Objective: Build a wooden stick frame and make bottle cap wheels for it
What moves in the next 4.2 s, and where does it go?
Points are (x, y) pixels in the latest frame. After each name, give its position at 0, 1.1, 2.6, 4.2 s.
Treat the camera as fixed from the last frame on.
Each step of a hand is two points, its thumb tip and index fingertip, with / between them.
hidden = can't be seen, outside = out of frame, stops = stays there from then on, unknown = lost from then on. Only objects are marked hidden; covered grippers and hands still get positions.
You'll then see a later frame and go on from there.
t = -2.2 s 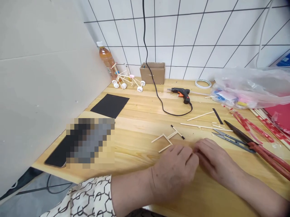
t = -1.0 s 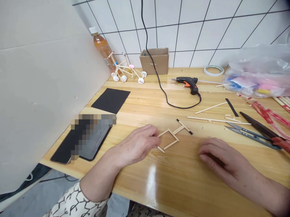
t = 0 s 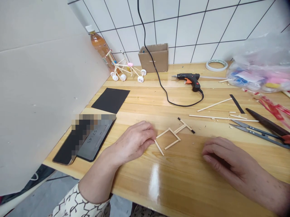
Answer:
short wooden stick: (159, 148) (159, 147) (161, 152) (205, 131)
red-handled shears: (280, 134) (280, 134) (280, 134) outside
left hand: (155, 139)/(156, 142) (154, 138)/(158, 141) (155, 147)/(157, 154) (214, 130)/(206, 137)
right hand: (207, 158)/(203, 159) (206, 158)/(202, 159) (208, 155)/(204, 159) outside/(267, 134)

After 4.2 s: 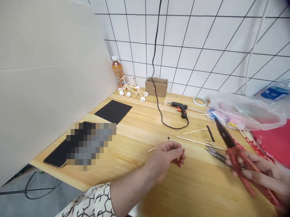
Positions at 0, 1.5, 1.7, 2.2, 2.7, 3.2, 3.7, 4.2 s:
short wooden stick: (182, 149) (182, 152) (182, 152) (183, 153) (184, 154) (184, 155) (183, 147) (184, 151)
red-handled shears: (236, 154) (197, 164) (197, 164) (196, 164) (196, 165) (198, 167) (214, 152) (231, 143)
left hand: (187, 148)/(183, 153) (183, 152)/(182, 156) (184, 153)/(182, 156) (183, 153)/(183, 156) (184, 154)/(184, 157) (185, 155)/(185, 157) (186, 146)/(183, 154) (189, 154)/(184, 154)
right hand: (236, 168)/(222, 158) (205, 189)/(195, 166) (204, 188)/(194, 166) (202, 184)/(196, 167) (200, 181)/(189, 161) (201, 179)/(191, 165) (212, 169)/(208, 154) (226, 151)/(232, 154)

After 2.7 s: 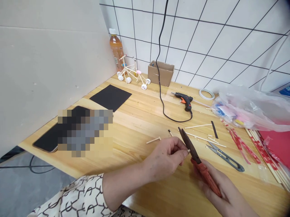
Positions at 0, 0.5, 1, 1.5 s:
short wooden stick: (187, 151) (187, 152) (188, 144) (189, 149)
red-handled shears: (198, 162) (199, 164) (219, 150) (238, 143)
left hand: (188, 151)/(187, 154) (189, 152)/(188, 155) (193, 144)/(187, 152) (195, 153)/(188, 151)
right hand: (200, 179)/(190, 158) (202, 177)/(192, 162) (215, 167)/(211, 151) (231, 151)/(237, 153)

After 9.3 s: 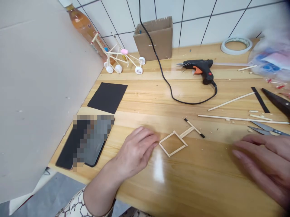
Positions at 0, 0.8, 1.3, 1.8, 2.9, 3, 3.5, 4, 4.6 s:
left hand: (155, 144)/(162, 140) (156, 144)/(161, 145) (157, 145)/(160, 146) (157, 144)/(159, 145) (154, 147)/(162, 150) (153, 147)/(161, 151) (153, 145)/(160, 150) (153, 146)/(160, 150) (152, 144)/(159, 146)
right hand: (235, 157)/(231, 147) (185, 163)/(184, 165) (181, 167)/(176, 166) (182, 165)/(172, 159) (184, 163)/(171, 154) (183, 163)/(171, 155) (184, 164)/(171, 155) (184, 164)/(172, 155) (186, 167)/(170, 159)

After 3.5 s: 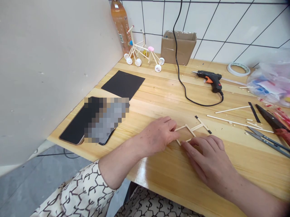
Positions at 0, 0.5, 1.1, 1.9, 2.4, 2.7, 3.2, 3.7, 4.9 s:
left hand: (168, 133)/(172, 139) (167, 134)/(172, 139) (170, 130)/(174, 134) (173, 132)/(174, 134) (174, 131)/(174, 134) (174, 131)/(177, 133) (170, 131)/(175, 137) (166, 132)/(174, 138) (173, 134)/(175, 139)
right hand: (194, 152)/(182, 144) (194, 152)/(183, 144) (195, 155)/(182, 147) (193, 157)/(179, 147) (192, 156)/(179, 147) (200, 154)/(187, 146) stops

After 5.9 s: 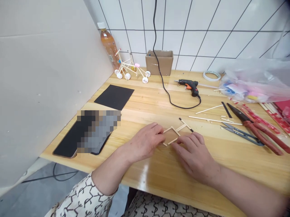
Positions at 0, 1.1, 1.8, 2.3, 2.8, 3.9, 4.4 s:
short wooden stick: (164, 143) (209, 131) (204, 137) (201, 151) (203, 152) (204, 152) (213, 150)
white bottle cap wheel: hidden hidden hidden hidden hidden (262, 91) (238, 108)
left hand: (161, 140)/(162, 144) (219, 132)/(209, 134) (202, 136)/(202, 141) (196, 150)/(197, 154) (197, 150)/(198, 154) (197, 149)/(199, 154) (205, 146)/(210, 140)
right hand: (181, 150)/(172, 146) (217, 134)/(211, 140) (208, 139)/(211, 145) (240, 119)/(235, 123) unknown

